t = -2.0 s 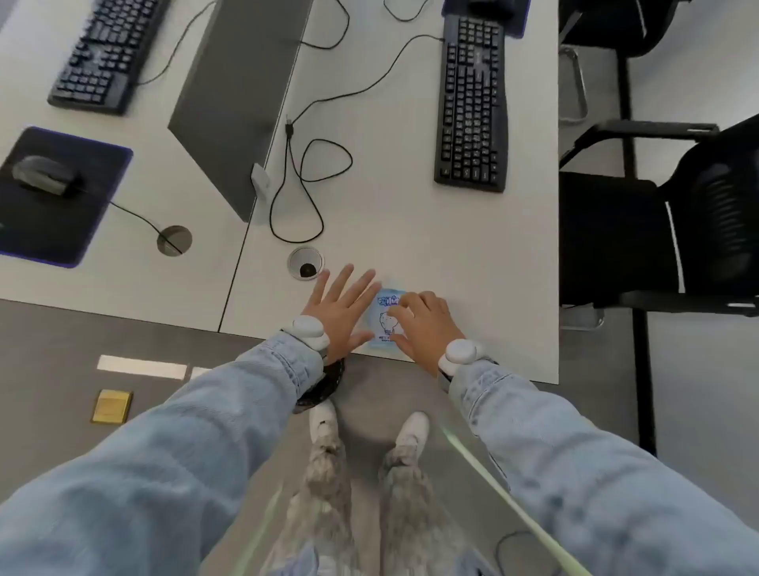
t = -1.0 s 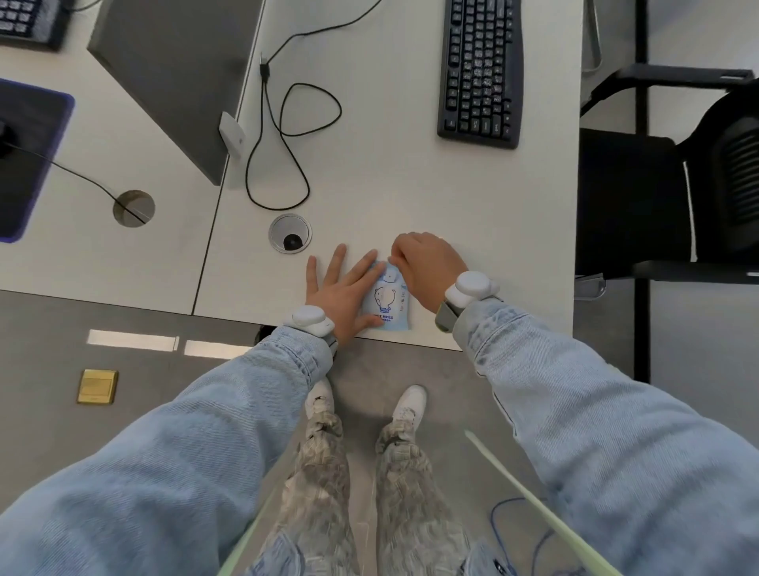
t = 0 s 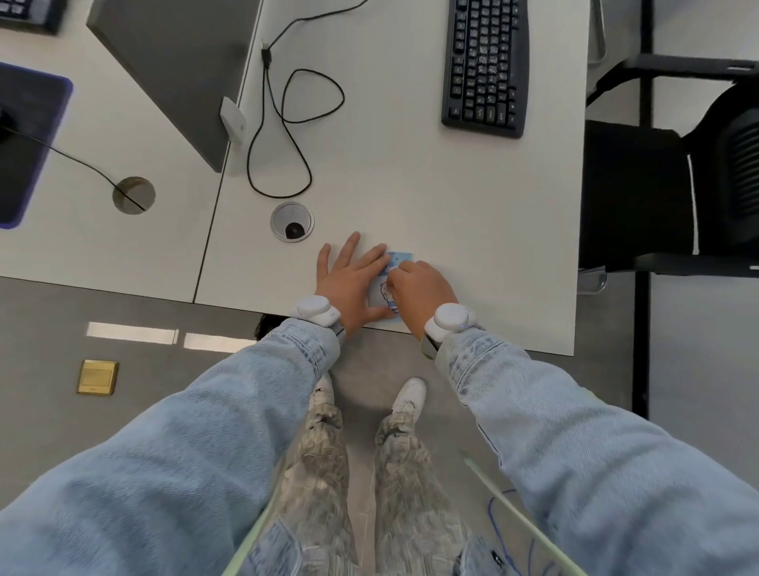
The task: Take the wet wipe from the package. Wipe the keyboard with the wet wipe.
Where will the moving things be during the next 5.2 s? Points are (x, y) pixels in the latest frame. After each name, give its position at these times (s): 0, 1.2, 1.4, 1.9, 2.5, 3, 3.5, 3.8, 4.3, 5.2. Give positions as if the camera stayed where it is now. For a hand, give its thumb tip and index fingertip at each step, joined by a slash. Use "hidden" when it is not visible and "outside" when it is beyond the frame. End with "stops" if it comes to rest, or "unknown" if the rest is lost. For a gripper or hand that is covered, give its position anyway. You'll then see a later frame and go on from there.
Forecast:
white wet wipe: hidden hidden hidden (393, 279) (410, 286) (445, 265) (487, 285) (580, 257) (697, 137) outside
left hand: (398, 307)/(388, 251) (393, 307)/(387, 250) (393, 311)/(389, 254) (400, 309)/(396, 259) (397, 310)/(396, 256) (390, 339)/(392, 298) (417, 282)/(420, 244) (509, 235)/(498, 195) (639, 164)/(588, 133) outside
right hand: (396, 294)/(395, 285) (403, 294)/(403, 287) (403, 293)/(404, 288) (401, 285)/(399, 272) (435, 273)/(434, 277) (476, 238)/(473, 243) (500, 243)/(496, 248) (575, 233)/(554, 231) (702, 115)/(677, 129) outside

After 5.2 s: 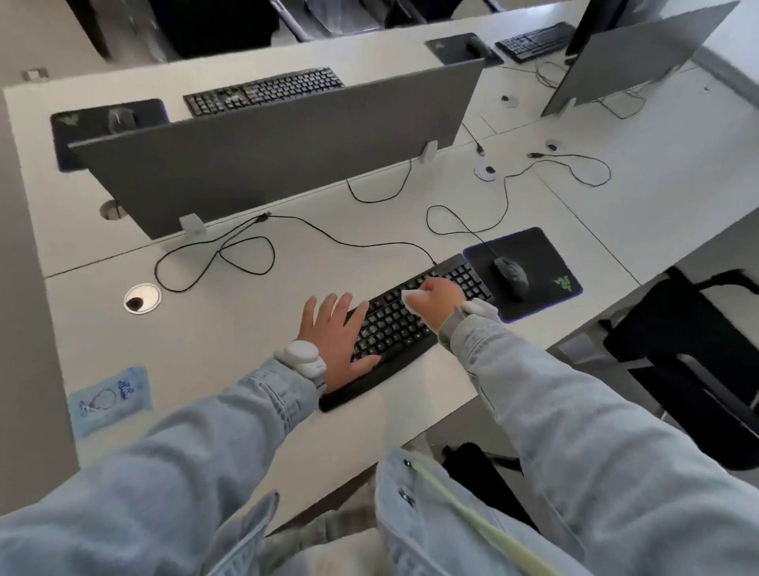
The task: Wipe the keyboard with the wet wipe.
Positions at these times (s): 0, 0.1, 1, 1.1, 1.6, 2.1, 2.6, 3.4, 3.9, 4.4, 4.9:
white wet wipe: (412, 299) (420, 285) (446, 256) (445, 258) (434, 276) (419, 277) (426, 279) (426, 277) (422, 278) (404, 289) (413, 286)
black Aula keyboard: (397, 327) (397, 327) (387, 333) (384, 338) (364, 356) (348, 358) stops
left hand: (377, 351)/(363, 298) (395, 346)/(373, 293) (435, 347)/(418, 276) (433, 350)/(417, 280) (407, 373)/(391, 298) (404, 372)/(393, 296) (411, 372)/(391, 297) stops
right hand: (412, 298)/(423, 307) (422, 285)/(426, 290) (445, 255)/(443, 257) (445, 257)/(442, 259) (436, 274)/(428, 277) (420, 276)/(411, 279) (426, 277)/(419, 283) (421, 277)/(420, 278) (417, 277)/(416, 277) (398, 291)/(396, 290) (408, 291)/(406, 291)

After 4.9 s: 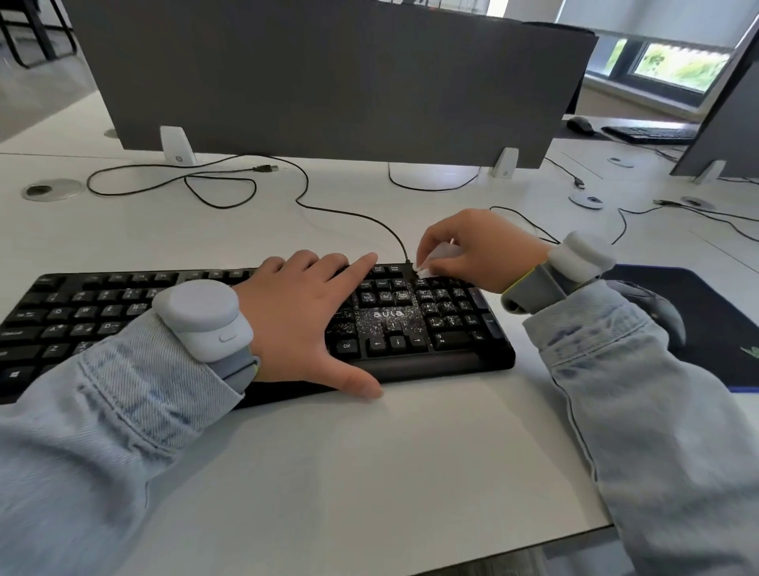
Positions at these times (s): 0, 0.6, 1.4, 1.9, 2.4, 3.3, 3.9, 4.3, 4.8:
white wet wipe: (435, 258) (451, 254) (451, 248) (475, 260) (436, 259) (443, 259) (422, 260) (417, 267) (425, 305)
right hand: (423, 265)/(421, 266) (434, 260)/(439, 256) (441, 246)/(444, 248) (459, 261)/(471, 262) (422, 263)/(435, 263) (433, 264)/(436, 262) (409, 258)/(410, 258) (404, 267)/(404, 269) (414, 299)/(412, 305)

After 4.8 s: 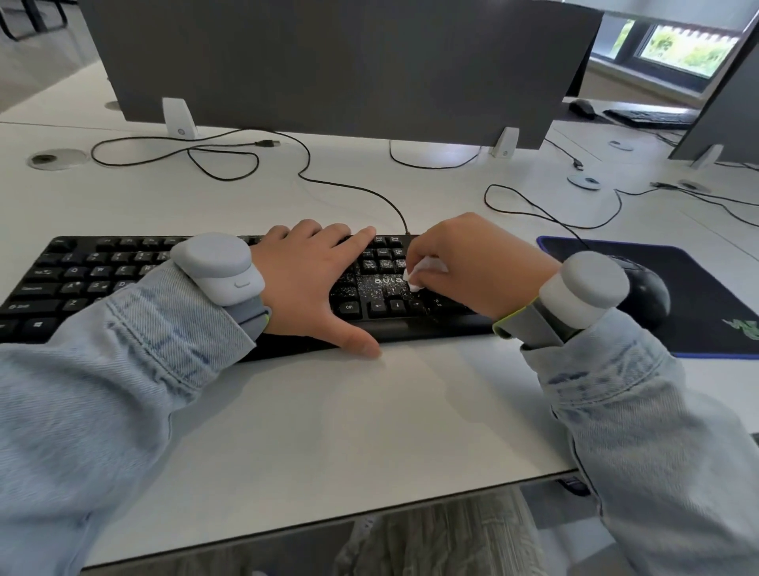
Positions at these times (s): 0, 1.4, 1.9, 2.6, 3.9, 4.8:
white wet wipe: (423, 271) (483, 257) (433, 236) (431, 238) (468, 230) (432, 239)
left hand: (378, 349)/(375, 221) (397, 347)/(384, 221) (411, 337)/(388, 218) (410, 343)/(394, 228) (421, 339)/(407, 231) (426, 342)/(398, 230)
right hand: (413, 265)/(411, 272) (475, 250)/(478, 256) (422, 245)/(425, 240) (415, 247)/(422, 242) (449, 235)/(459, 235) (416, 245)/(424, 242)

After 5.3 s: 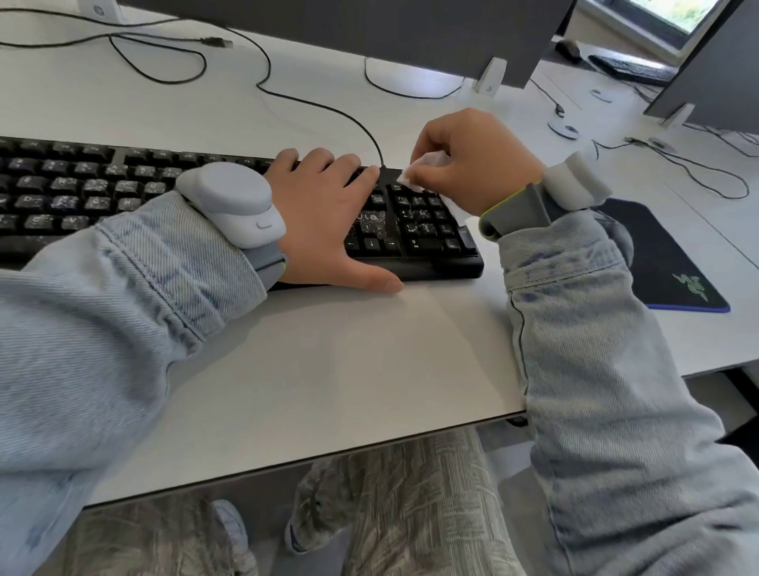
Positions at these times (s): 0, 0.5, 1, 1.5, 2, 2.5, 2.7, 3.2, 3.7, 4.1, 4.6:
white wet wipe: (425, 167) (414, 181) (434, 186) (422, 173) (437, 182) (435, 184) (458, 176) (455, 187) (475, 203) (470, 191) (426, 181)
right hand: (407, 171)/(415, 170) (394, 182)/(404, 181) (414, 188)/(423, 188) (403, 178)/(406, 178) (426, 181)/(426, 187) (419, 191)/(421, 192) (440, 179)/(442, 181) (439, 190)/(442, 191) (452, 209)/(459, 207) (450, 193)/(457, 195) (419, 175)/(410, 180)

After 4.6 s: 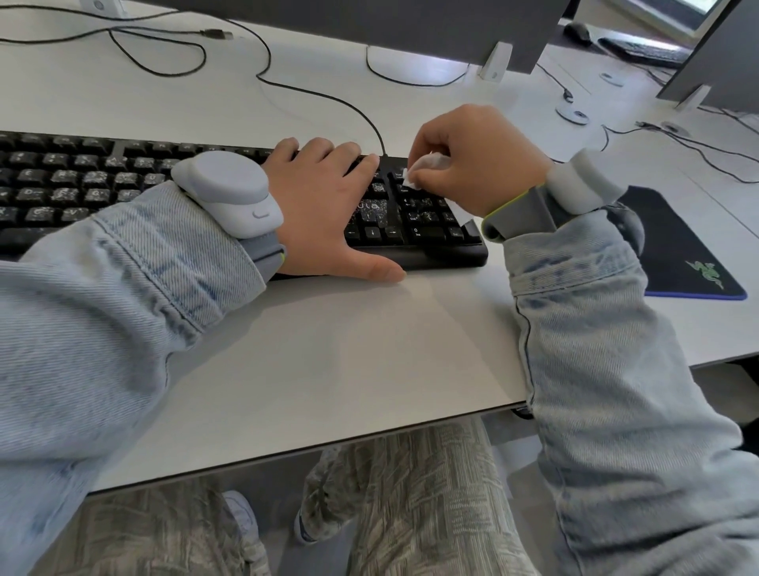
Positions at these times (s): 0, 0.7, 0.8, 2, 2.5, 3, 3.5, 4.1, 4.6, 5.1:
white wet wipe: (428, 167) (430, 173) (429, 174) (454, 203) (452, 204) (446, 202) (466, 161) (428, 187) (419, 175) (416, 192)
right hand: (420, 162)/(412, 167) (425, 166)/(419, 177) (422, 167)/(417, 174) (429, 174)/(436, 174) (417, 190)/(428, 191) (417, 176)/(419, 177) (442, 116)/(450, 122) (397, 197)/(394, 196) (397, 185)/(391, 187) (399, 199)/(394, 203)

